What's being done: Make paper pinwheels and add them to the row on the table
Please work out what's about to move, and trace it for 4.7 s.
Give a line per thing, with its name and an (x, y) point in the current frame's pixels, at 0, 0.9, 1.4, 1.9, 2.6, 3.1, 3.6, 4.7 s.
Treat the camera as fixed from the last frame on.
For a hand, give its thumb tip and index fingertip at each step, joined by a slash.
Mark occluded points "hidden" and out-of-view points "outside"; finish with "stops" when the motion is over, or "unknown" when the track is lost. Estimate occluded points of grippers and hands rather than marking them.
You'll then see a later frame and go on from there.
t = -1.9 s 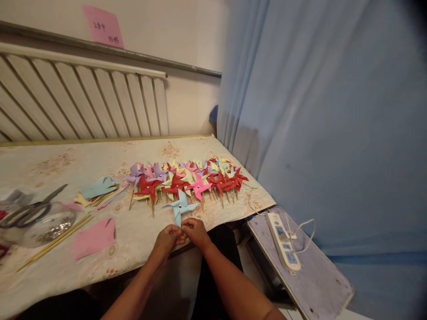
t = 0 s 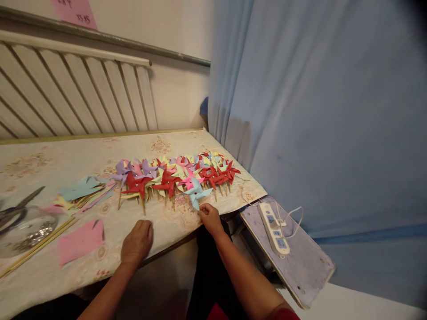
light blue paper pinwheel: (197, 193) (229, 184) (229, 184) (238, 182) (244, 187) (243, 188) (244, 182) (255, 178)
right hand: (200, 213)/(199, 212) (231, 201)/(229, 200) (230, 201)/(229, 201) (234, 198)/(234, 197) (237, 205)/(238, 205) (237, 205)/(238, 204) (240, 199)/(240, 197) (245, 189)/(247, 186)

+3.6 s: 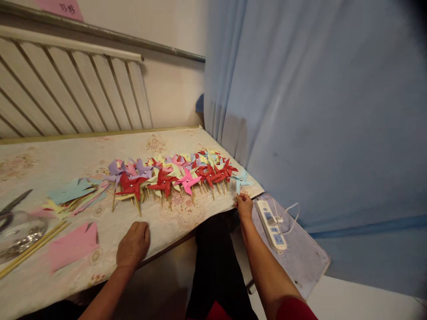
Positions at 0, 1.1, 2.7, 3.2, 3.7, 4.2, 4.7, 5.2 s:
light blue paper pinwheel: (241, 180) (252, 176) (235, 177) stops
left hand: (148, 227)/(147, 229) (149, 226)/(147, 229) (149, 227)/(148, 228) (148, 227)/(148, 229) (144, 233)/(147, 235) (114, 261)/(121, 257) (89, 256)/(81, 246) (90, 255)/(83, 249)
right hand: (237, 197)/(238, 195) (243, 187)/(245, 184) (234, 193)/(232, 189) (234, 197)/(231, 194) (200, 213)/(197, 212) (191, 220)/(189, 219) stops

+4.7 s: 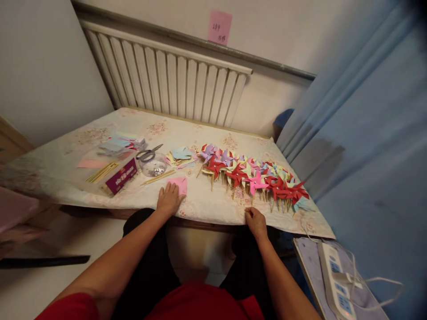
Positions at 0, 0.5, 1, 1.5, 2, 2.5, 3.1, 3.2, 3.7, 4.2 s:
purple paper pinwheel: (207, 154) (207, 154) (207, 154) (207, 154) (207, 154) (207, 154) (207, 154) (207, 151) (207, 152) (199, 143)
right hand: (248, 213)/(245, 210) (249, 212)/(245, 210) (248, 212)/(244, 211) (248, 212)/(244, 211) (249, 211)/(245, 210) (243, 207)/(241, 207) (237, 204)/(235, 206) stops

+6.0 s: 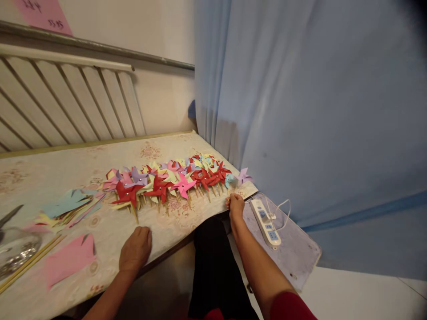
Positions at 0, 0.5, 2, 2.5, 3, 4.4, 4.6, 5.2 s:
purple paper pinwheel: (243, 176) (239, 176) (230, 177) (230, 177) (231, 177) (230, 181) stops
left hand: (151, 232)/(148, 235) (150, 232)/(149, 236) (151, 233)/(149, 236) (150, 232)/(149, 235) (151, 233)/(149, 236) (150, 234)/(149, 237) (148, 236)/(149, 238) (124, 260)/(129, 261)

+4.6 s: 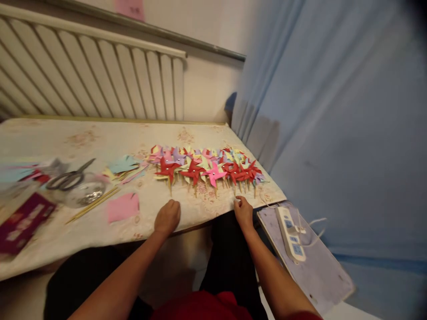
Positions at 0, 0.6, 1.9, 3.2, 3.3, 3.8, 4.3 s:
pink paper square with diagonal cuts: (123, 208) (123, 208) (138, 216) (168, 231) stops
left hand: (178, 207)/(178, 210) (159, 220)/(162, 222) (133, 212)/(134, 210) (167, 231)/(166, 221) stops
right hand: (237, 201)/(236, 197) (225, 209)/(225, 207) (220, 211)/(220, 209) (171, 232)/(170, 224) stops

